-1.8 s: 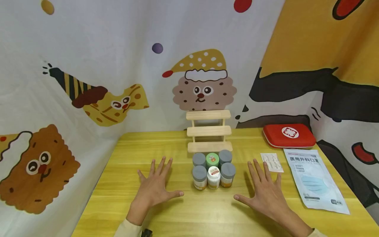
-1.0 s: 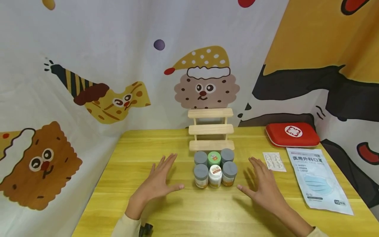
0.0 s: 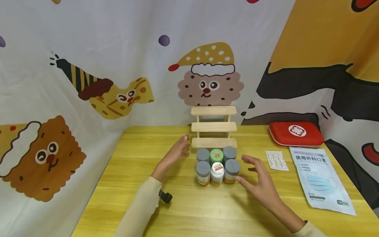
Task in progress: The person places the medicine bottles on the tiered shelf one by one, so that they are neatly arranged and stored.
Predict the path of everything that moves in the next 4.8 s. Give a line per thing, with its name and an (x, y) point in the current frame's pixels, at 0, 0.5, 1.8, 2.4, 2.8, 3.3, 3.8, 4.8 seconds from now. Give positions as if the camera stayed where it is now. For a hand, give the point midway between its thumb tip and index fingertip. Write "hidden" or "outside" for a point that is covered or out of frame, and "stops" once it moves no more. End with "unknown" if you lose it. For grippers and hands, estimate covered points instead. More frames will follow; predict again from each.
gray-capped medicine bottle with yellow label: (232, 171) (232, 171) (232, 172) (237, 170) (236, 156) (228, 130) (217, 112) (202, 101)
left hand: (188, 136) (193, 141) (194, 145) stops
right hand: (241, 167) (237, 167) (235, 168) (241, 167) (240, 152) (232, 125) (221, 105) (204, 93)

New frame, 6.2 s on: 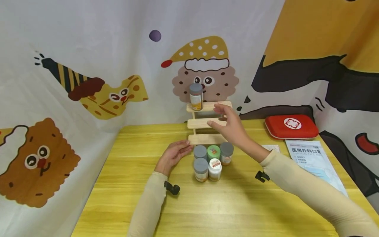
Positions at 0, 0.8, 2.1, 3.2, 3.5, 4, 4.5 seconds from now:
white medicine bottle: (215, 169) (215, 169) (215, 169) (222, 148) (223, 123) (219, 100) (212, 94)
right hand: (212, 113) (219, 153) (217, 167) (225, 143) (226, 119) (224, 94) (215, 87)

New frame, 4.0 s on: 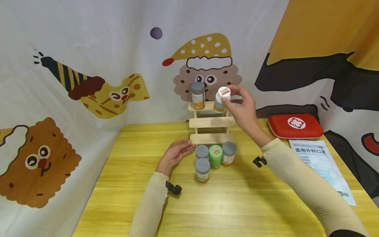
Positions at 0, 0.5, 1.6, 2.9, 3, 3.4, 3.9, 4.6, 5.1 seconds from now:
white medicine bottle: (222, 99) (214, 93) stops
right hand: (227, 93) (218, 86) (215, 86) (222, 116) (223, 120) (228, 135) (231, 144) (230, 148) (230, 148)

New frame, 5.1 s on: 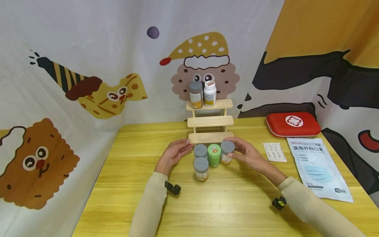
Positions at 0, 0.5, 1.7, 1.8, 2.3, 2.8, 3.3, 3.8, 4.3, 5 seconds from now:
gray-capped medicine bottle with orange label: (227, 152) (228, 150) (230, 108) (230, 105) (227, 97) (228, 93) stops
right hand: (228, 147) (230, 144) (233, 99) (232, 95) (229, 87) (230, 82) (228, 82) (229, 83) (229, 90) (221, 119)

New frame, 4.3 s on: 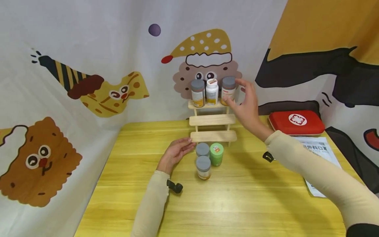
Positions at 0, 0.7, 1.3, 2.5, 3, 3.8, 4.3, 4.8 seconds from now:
green medicine bottle: (216, 154) (216, 154) (216, 154) (217, 152) (218, 140) (208, 115) (203, 113) (200, 112)
right hand: (231, 89) (223, 117) (217, 141) (217, 147) (219, 133) (209, 108) (203, 106) (200, 105)

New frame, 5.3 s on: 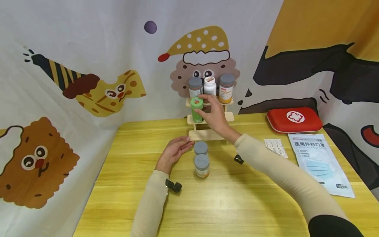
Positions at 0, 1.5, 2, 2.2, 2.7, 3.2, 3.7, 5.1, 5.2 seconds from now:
gray-capped medicine bottle with white label: (201, 148) (201, 148) (201, 148) (201, 148) (200, 149) (203, 148) (208, 143) (214, 108) (214, 108)
right hand: (198, 103) (207, 136) (205, 144) (204, 145) (202, 146) (204, 145) (209, 136) (217, 101) (217, 101)

